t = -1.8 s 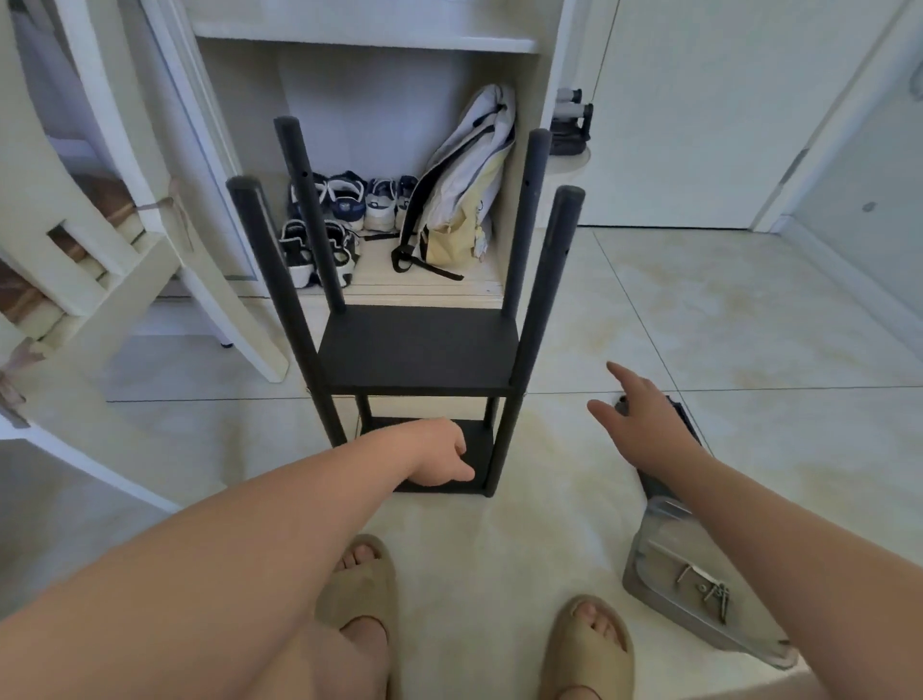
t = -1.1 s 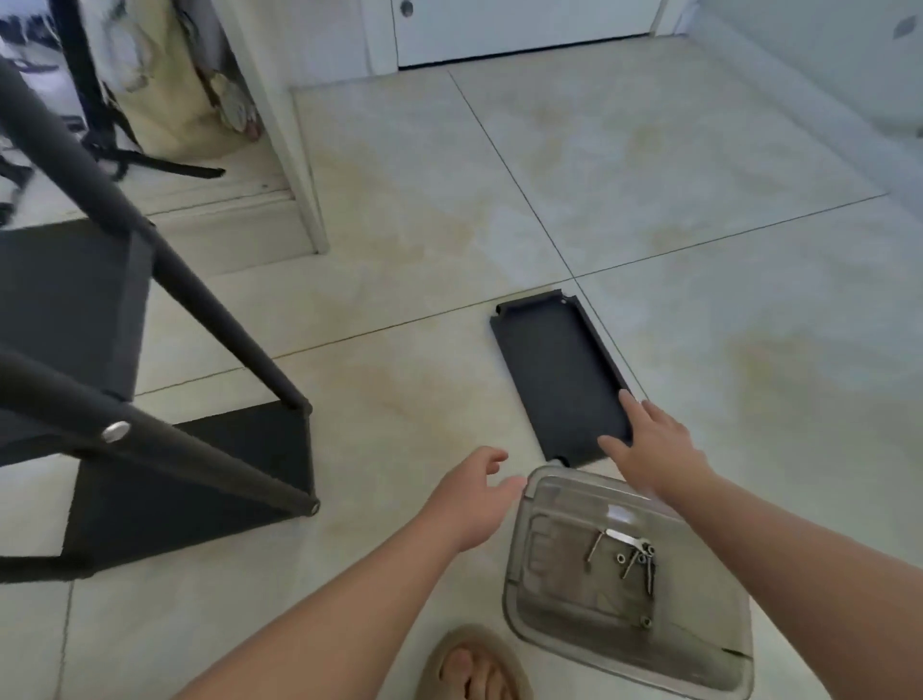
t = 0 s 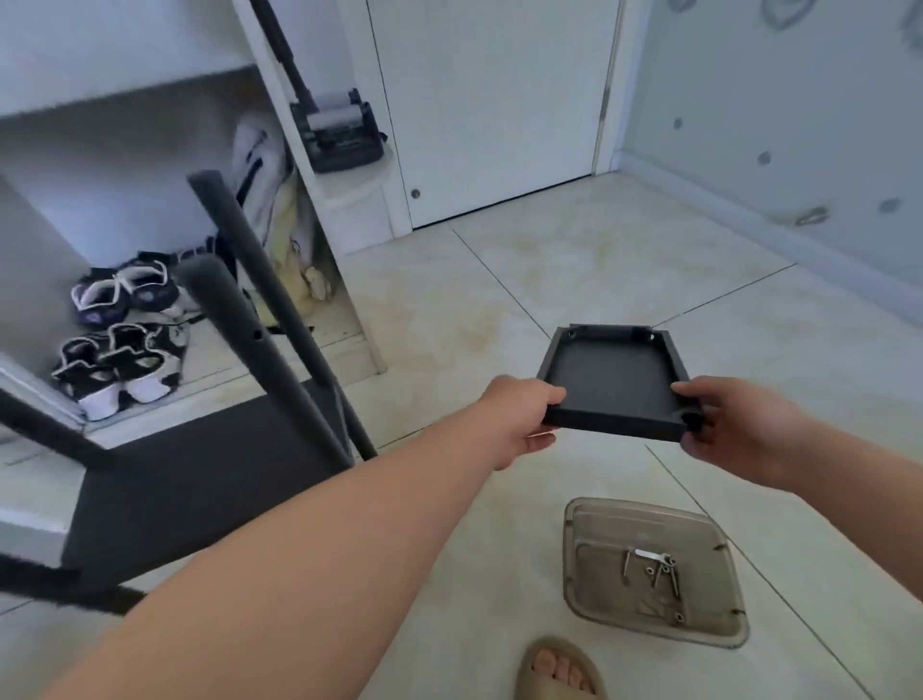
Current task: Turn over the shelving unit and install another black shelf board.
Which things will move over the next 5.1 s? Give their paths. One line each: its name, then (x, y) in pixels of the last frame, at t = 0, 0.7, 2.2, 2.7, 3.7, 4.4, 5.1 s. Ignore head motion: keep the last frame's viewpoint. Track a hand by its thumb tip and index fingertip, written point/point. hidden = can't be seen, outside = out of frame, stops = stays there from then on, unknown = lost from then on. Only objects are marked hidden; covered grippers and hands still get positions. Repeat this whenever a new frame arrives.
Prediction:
black shelf board: (617, 380) hidden outside outside outside outside outside

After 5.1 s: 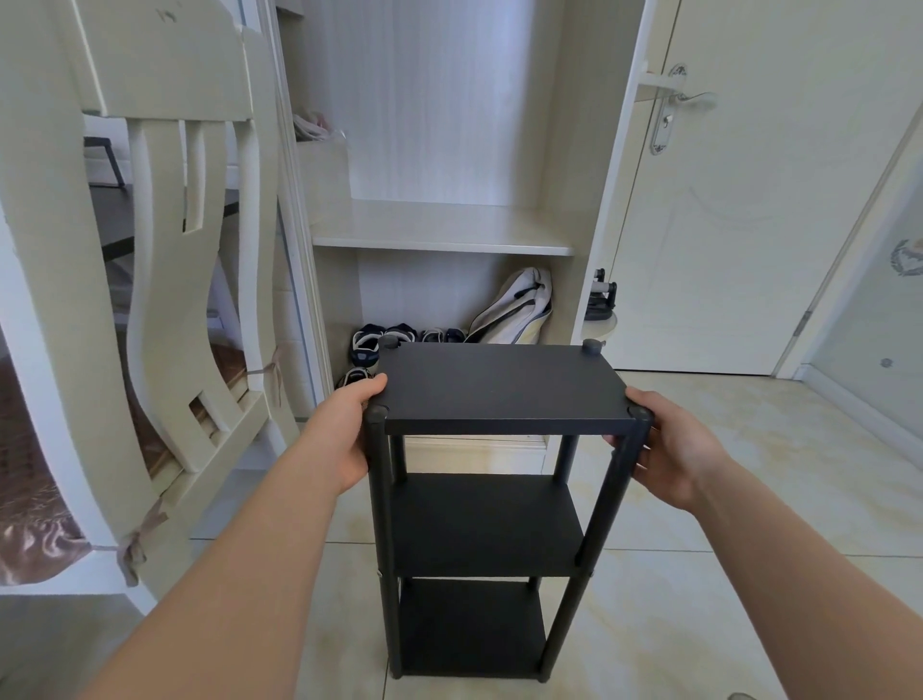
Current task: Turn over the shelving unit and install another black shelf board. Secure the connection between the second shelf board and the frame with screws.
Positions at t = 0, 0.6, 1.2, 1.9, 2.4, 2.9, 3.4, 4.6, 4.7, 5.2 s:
black shelf board: (502, 387) (504, 396) (500, 403) (498, 413) (501, 415) (498, 414) (524, 402) (735, 522) (707, 534) (628, 581)
black shelving unit frame: (483, 524) (483, 524) (483, 524) (483, 524) (483, 524) (482, 536) (487, 530) (547, 521) (525, 534) (485, 553)
left hand: (391, 381)/(401, 390) (389, 394)/(396, 400) (390, 399)/(394, 409) (392, 410)/(394, 418) (391, 413)/(395, 422) (357, 484)/(384, 446) (434, 475)/(426, 498) (681, 539)/(656, 533) (659, 549)/(633, 545) (594, 587)/(578, 577)
right hand: (625, 390)/(612, 402) (622, 403)/(615, 414) (615, 409)/(614, 418) (614, 421)/(614, 427) (615, 423)/(614, 429) (636, 392)/(631, 390) (666, 435)/(643, 404) (787, 524)/(785, 508) (756, 541)/(752, 526) (680, 607)/(676, 598)

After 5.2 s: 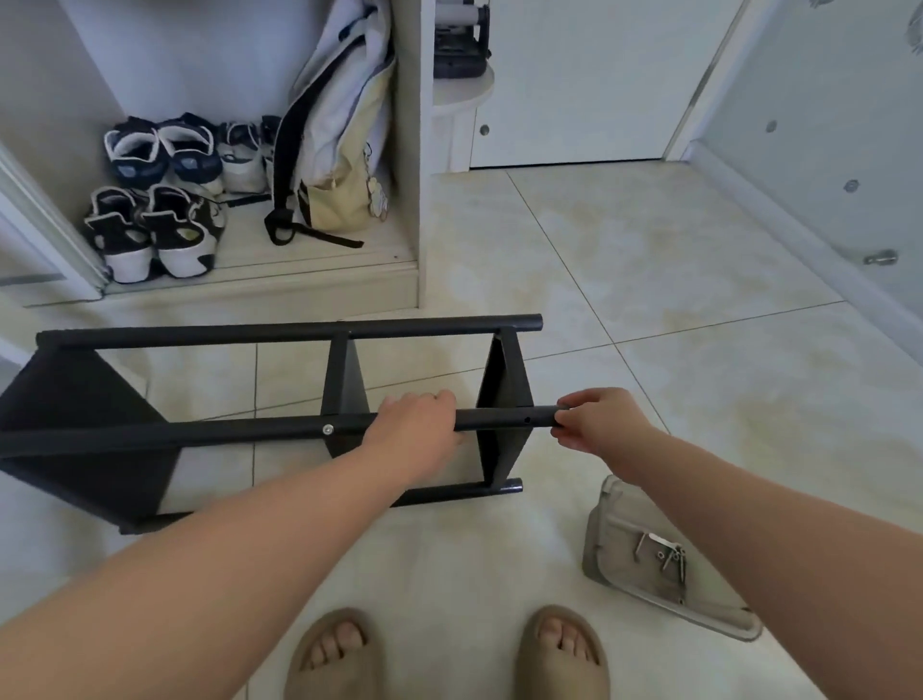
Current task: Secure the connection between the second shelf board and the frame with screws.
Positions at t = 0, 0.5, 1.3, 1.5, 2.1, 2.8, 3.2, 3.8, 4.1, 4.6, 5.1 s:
black shelf board: (505, 404) (490, 390) (498, 381) (498, 381) (498, 381) (498, 381) (493, 388) (494, 368) stops
silver screw: (639, 546) (639, 546) (639, 546) (639, 543) (641, 541) (596, 438) (527, 421) (511, 414) (520, 419) (514, 418) (511, 420)
left hand: (463, 422)/(443, 416) (462, 413)/(458, 386) (596, 567)/(605, 550) (594, 576)/(591, 562) (605, 575)/(598, 563) (559, 426)/(561, 410) (464, 379)/(473, 371) (501, 383)/(485, 404) stops
right hand: (561, 421)/(557, 414) (557, 405)/(555, 389) (661, 542)/(653, 534) (646, 541)/(653, 545) (653, 548)/(651, 541) (614, 434)/(602, 434) (545, 427)/(532, 424) (531, 421)/(519, 419) (538, 427)/(526, 423) (524, 422)/(518, 422) (518, 416)/(517, 420)

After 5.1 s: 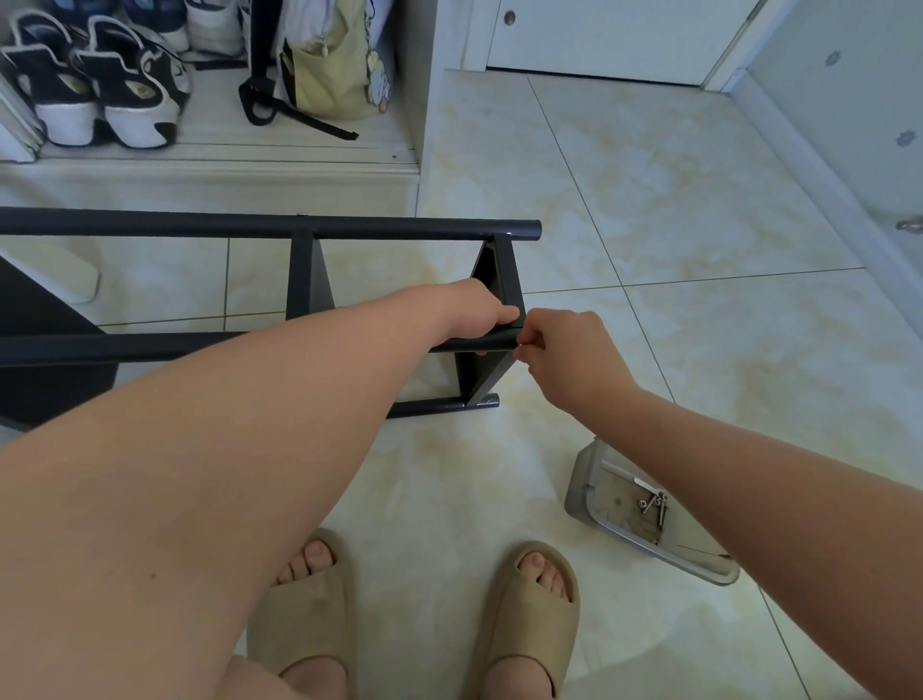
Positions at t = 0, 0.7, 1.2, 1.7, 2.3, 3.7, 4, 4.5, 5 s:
black shelf board: (499, 293) (499, 292) (499, 293) (499, 293) (499, 294) (500, 299) (507, 295) (491, 323) (491, 323)
left hand: (512, 310)/(494, 328) (512, 312)/(487, 327) (515, 313)/(487, 330) (515, 315)/(490, 331) (514, 316)/(499, 326) (517, 320)/(503, 344) (527, 298)/(504, 298) (632, 517)/(635, 488) (559, 512)/(599, 512)
right hand: (525, 345)/(523, 348) (523, 345)/(533, 352) (528, 348)/(529, 354) (519, 341)/(534, 354) (519, 343)/(536, 350) (509, 350)/(542, 344) (580, 381)/(599, 349) (684, 514)/(683, 494) (649, 505)/(639, 486)

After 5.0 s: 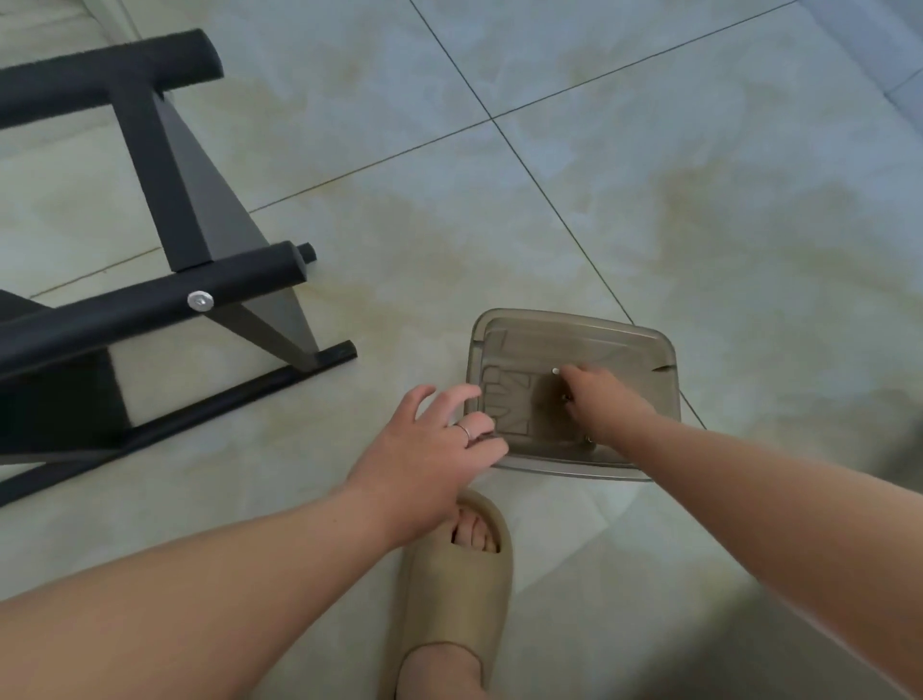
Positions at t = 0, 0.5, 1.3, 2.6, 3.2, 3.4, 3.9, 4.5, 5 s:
black shelf board: (216, 231) (216, 231) (216, 231) (246, 402) (289, 567) (308, 648) outside outside outside
black shelving unit frame: (79, 354) (79, 354) (79, 354) outside outside (11, 500) (62, 588) (57, 583) (39, 568)
small metal nut: (555, 372) (556, 374) outside hidden hidden hidden hidden hidden hidden
left hand: (437, 466)/(492, 444) (444, 428)/(487, 407) outside outside outside outside outside outside outside
right hand: (573, 395)/(561, 375) (550, 374)/(558, 372) outside (205, 556)/(237, 504) outside outside outside outside outside

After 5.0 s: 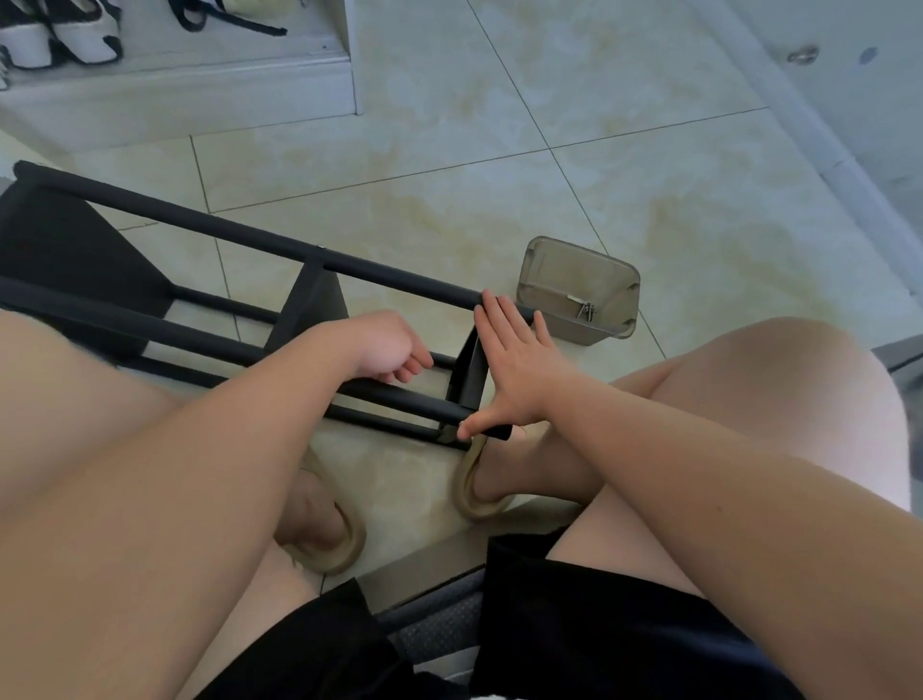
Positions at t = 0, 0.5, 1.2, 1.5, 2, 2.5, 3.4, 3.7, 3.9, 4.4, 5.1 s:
black shelf board: (469, 375) (470, 362) (473, 335) stops
black shelving unit frame: (307, 306) (314, 305) (317, 286) stops
left hand: (404, 358)/(424, 369) (446, 359)/(446, 357) (455, 341)/(462, 338) (454, 343)/(461, 339) (462, 365)/(466, 366) (456, 366)/(464, 371) (461, 368)/(462, 373) stops
right hand: (451, 434)/(480, 302) (450, 422)/(477, 295) (455, 391)/(475, 270) stops

